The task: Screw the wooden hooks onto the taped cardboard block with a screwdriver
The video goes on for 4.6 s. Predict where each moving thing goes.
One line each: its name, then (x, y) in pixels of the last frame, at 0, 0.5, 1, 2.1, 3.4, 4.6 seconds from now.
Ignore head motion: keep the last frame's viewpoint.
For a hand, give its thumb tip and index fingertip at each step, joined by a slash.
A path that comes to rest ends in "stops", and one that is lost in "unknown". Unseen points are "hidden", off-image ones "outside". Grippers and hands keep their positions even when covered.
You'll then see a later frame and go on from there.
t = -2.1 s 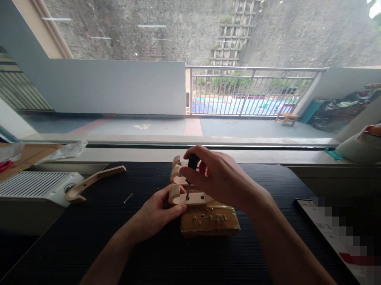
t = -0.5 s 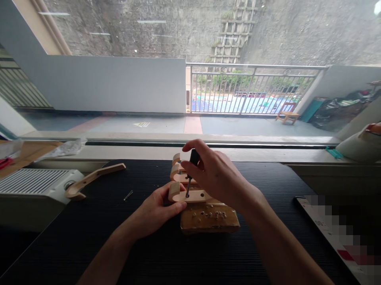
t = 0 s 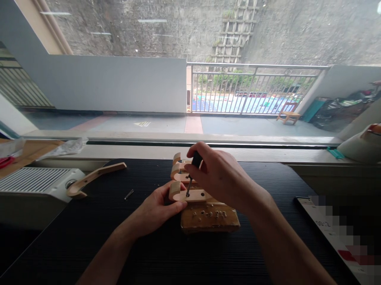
black-handled screwdriver: (193, 169) (193, 169) (192, 169) (194, 171) (192, 169) (187, 175)
right hand: (190, 166)/(189, 161) (187, 162)/(191, 158) (188, 165)/(189, 160) (189, 162)/(190, 160) (187, 167)/(193, 170) (187, 174)/(187, 176)

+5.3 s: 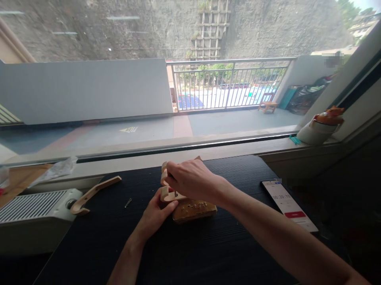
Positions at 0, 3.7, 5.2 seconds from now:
black-handled screwdriver: (176, 191) (167, 177) (170, 190)
left hand: (178, 201)/(175, 190) (177, 188)/(173, 187) (146, 155)/(149, 157)
right hand: (167, 177)/(174, 175) (269, 203)/(251, 193) (174, 184)/(171, 184)

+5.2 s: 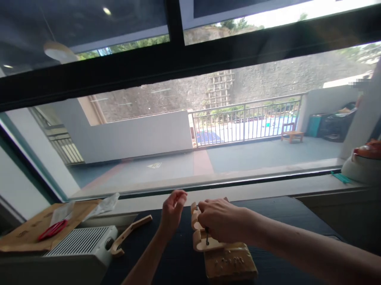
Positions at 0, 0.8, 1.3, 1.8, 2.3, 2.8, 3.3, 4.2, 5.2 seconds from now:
left hand: (186, 196)/(187, 197) (208, 249)/(205, 238) stops
right hand: (211, 227)/(208, 227) (208, 225)/(208, 229) (211, 231)/(206, 231) (209, 229)/(205, 230) (209, 229)/(210, 234) (208, 235)/(211, 228) (208, 229)/(209, 228) (208, 232)/(207, 224) (207, 227)/(210, 226)

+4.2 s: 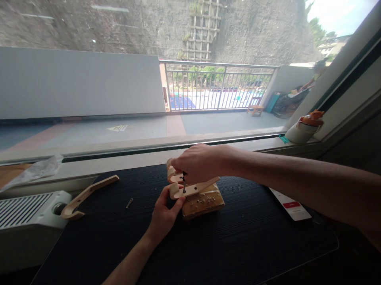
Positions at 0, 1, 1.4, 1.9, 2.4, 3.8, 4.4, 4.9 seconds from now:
right hand: (187, 182)/(184, 175) (185, 178)/(188, 176) (186, 175)/(188, 177) (188, 175)/(187, 179) (189, 174)/(187, 178) (186, 178)/(189, 179) (185, 176)/(188, 177) (183, 175)/(186, 177)

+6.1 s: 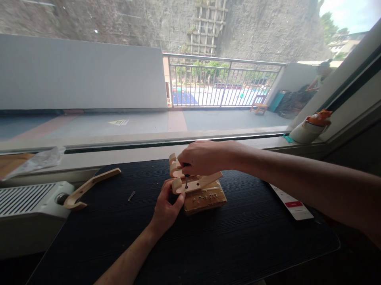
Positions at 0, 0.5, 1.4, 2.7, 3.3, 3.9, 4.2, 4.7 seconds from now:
right hand: (184, 172)/(191, 172) (191, 172)/(191, 174) (190, 169)/(188, 169) (185, 173)/(184, 168) (190, 167)/(183, 165) (189, 166)/(184, 166) (186, 163)/(185, 166) (187, 165)/(187, 170)

